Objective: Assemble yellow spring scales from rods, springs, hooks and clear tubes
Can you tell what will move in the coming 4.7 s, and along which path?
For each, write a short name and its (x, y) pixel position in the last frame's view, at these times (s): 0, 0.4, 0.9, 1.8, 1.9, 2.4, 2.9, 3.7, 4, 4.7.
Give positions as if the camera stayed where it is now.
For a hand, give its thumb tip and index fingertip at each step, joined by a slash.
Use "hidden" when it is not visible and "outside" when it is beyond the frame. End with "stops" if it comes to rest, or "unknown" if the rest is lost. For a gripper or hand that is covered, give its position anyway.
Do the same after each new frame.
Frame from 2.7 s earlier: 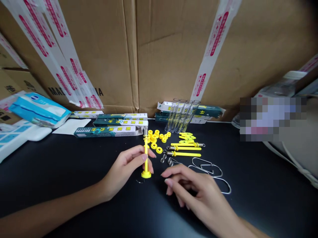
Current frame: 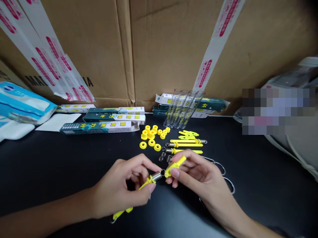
yellow rod with spring, cap and hook: (139, 192) (139, 191) (134, 174) (134, 184) stops
flat yellow slotted hanger tab: (175, 167) (177, 166) (178, 165) (171, 169) (171, 167) (166, 170) (163, 168) (159, 166) (157, 167) (160, 167)
left hand: (156, 186)/(159, 177) (157, 185)/(158, 176) (153, 160)/(157, 164) (156, 165)/(147, 170) (156, 166)/(146, 171) (156, 167)/(145, 172) (155, 167)/(145, 173) (157, 170)/(143, 175) (156, 169)/(143, 176) (154, 164)/(150, 174)
right hand: (169, 171)/(172, 165) (171, 170)/(174, 166) (173, 167)/(177, 167) (164, 170)/(168, 175) (163, 169)/(167, 173) (160, 174)/(164, 177) (160, 170)/(164, 178) (159, 169)/(165, 179) (157, 171)/(164, 182) (156, 170)/(158, 166)

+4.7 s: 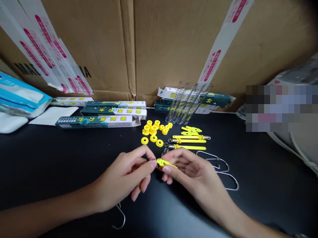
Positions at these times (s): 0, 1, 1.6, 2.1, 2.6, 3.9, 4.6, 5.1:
yellow rod with spring, cap and hook: (134, 183) (136, 185) (137, 186) (147, 176) (147, 171) (146, 197) (127, 201) (130, 204)
flat yellow slotted hanger tab: (166, 164) (171, 160) (172, 158) (187, 146) (187, 146) (178, 158) (167, 160) (171, 171)
left hand: (157, 160)/(153, 171) (155, 157)/(149, 180) (160, 171)/(164, 183) (160, 164)/(164, 172) (157, 157)/(159, 172) (164, 169)/(156, 173) (161, 169)/(155, 183) (164, 176)/(156, 189)
right hand: (161, 167)/(162, 163) (166, 161)/(162, 161) (172, 158)/(171, 151) (186, 144)/(188, 132) (189, 144)/(189, 133) (177, 160)/(177, 155) (185, 154)/(180, 149) (174, 179)/(169, 164)

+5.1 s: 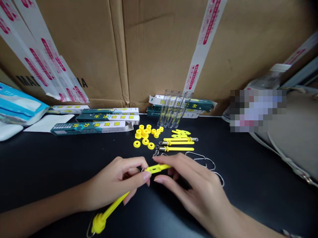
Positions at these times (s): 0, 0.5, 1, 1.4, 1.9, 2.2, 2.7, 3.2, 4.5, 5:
yellow rod with spring, cap and hook: (119, 202) (115, 200) (114, 203) (115, 204) (114, 206) (113, 208) (109, 202) (109, 205) (111, 201) (111, 202)
flat yellow slotted hanger tab: (158, 169) (163, 172) (156, 169) (156, 170) (154, 173) (155, 173) (145, 157) (149, 158) stops
left hand: (151, 174)/(145, 188) (153, 180)/(143, 193) (152, 182)/(144, 196) (152, 181)/(146, 195) (152, 178)/(140, 194) (152, 175)/(136, 194) (146, 160)/(139, 181) (148, 162)/(142, 182) stops
right hand: (161, 176)/(156, 162) (156, 175)/(154, 181) (160, 162)/(159, 173) (161, 164)/(156, 164) (158, 172)/(155, 172) (158, 174)/(156, 176) (183, 140)/(181, 130) (176, 124)/(176, 112) (162, 164)/(165, 155) (180, 135)/(188, 137)

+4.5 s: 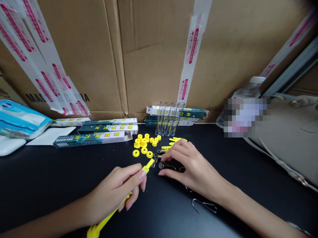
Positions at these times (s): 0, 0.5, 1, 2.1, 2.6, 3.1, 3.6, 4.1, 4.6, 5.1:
flat yellow slotted hanger tab: (148, 167) (147, 166) (147, 166) (147, 167) (146, 165) (147, 166) (147, 170) (150, 177) (147, 174) (146, 170)
clear plastic scale tube: (178, 120) (178, 120) (177, 119) (163, 158) (164, 154) (177, 147) (179, 148) (170, 159) (165, 160) (161, 159)
left hand: (147, 170)/(141, 191) (148, 170)/(141, 191) (147, 170)/(140, 190) (147, 171)/(142, 192) (147, 169)/(142, 190) (146, 170)/(142, 190) (149, 176)/(143, 197) (149, 182)/(135, 197) (140, 162)/(135, 176) (133, 170)/(138, 162)
right hand: (161, 172)/(163, 163) (176, 143)/(183, 145) (171, 128)/(173, 118) (160, 170)/(155, 154) (165, 165)/(156, 150) (189, 140)/(190, 125) (193, 136)/(192, 120) (183, 146)/(184, 132) (177, 150)/(178, 136) (175, 148)/(171, 140)

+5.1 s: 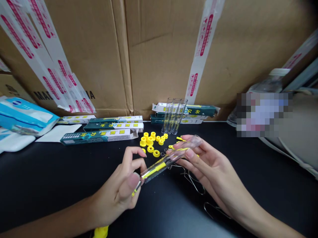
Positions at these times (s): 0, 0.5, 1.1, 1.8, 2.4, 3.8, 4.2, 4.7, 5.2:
yellow rod with spring, cap and hook: (119, 211) (118, 212) (116, 217) (128, 206) (156, 169) (164, 170) (164, 170) (165, 172) (172, 170)
flat yellow slotted hanger tab: (155, 171) (157, 176) (158, 176) (166, 164) (191, 146) (190, 141) (189, 142) (195, 140) (219, 145)
clear plastic scale tube: (171, 159) (167, 169) (165, 168) (171, 158) (198, 143) (177, 157) (176, 159) (177, 159) (193, 159)
left hand: (142, 170)/(145, 161) (137, 188)/(146, 161) (142, 193)/(144, 159) (154, 172)/(148, 161) (156, 181)/(159, 163) (159, 186)/(147, 182) (155, 186)/(146, 187) (150, 190)/(145, 187) (157, 181)/(159, 193)
right hand: (186, 147)/(182, 139) (180, 153)/(176, 144) (151, 194)/(156, 166) (146, 196)/(165, 157) (176, 157)/(191, 140) (162, 180)/(163, 162) (163, 170)/(161, 161) (160, 175)/(161, 167) (165, 175)/(169, 165)

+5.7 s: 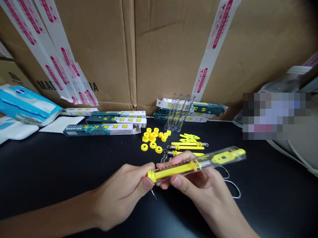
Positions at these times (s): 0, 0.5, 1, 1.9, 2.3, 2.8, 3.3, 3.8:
yellow rod with spring, cap and hook: (175, 171) (175, 170) (172, 176) (174, 172) (174, 171) (172, 169) (157, 180) (156, 180)
flat yellow slotted hanger tab: (229, 157) (232, 156) (233, 169) (234, 167) (226, 162) (211, 153) (206, 166) (202, 165)
clear plastic scale tube: (200, 165) (202, 165) (200, 173) (202, 169) (197, 167) (187, 163) (179, 174) (176, 174)
left hand: (158, 178)/(158, 193) (159, 181)/(163, 190) (149, 183)/(163, 192) (155, 178)/(150, 193) (157, 180)/(153, 191) (158, 181)/(155, 199) (140, 142)/(166, 156) (151, 157)/(176, 172)
right hand: (168, 175)/(169, 165) (170, 174)/(171, 163) (169, 183)/(177, 176) (169, 179)/(172, 168) (168, 175)/(169, 168) (172, 166)/(169, 161) (153, 186)/(156, 173) (147, 188)/(150, 176)

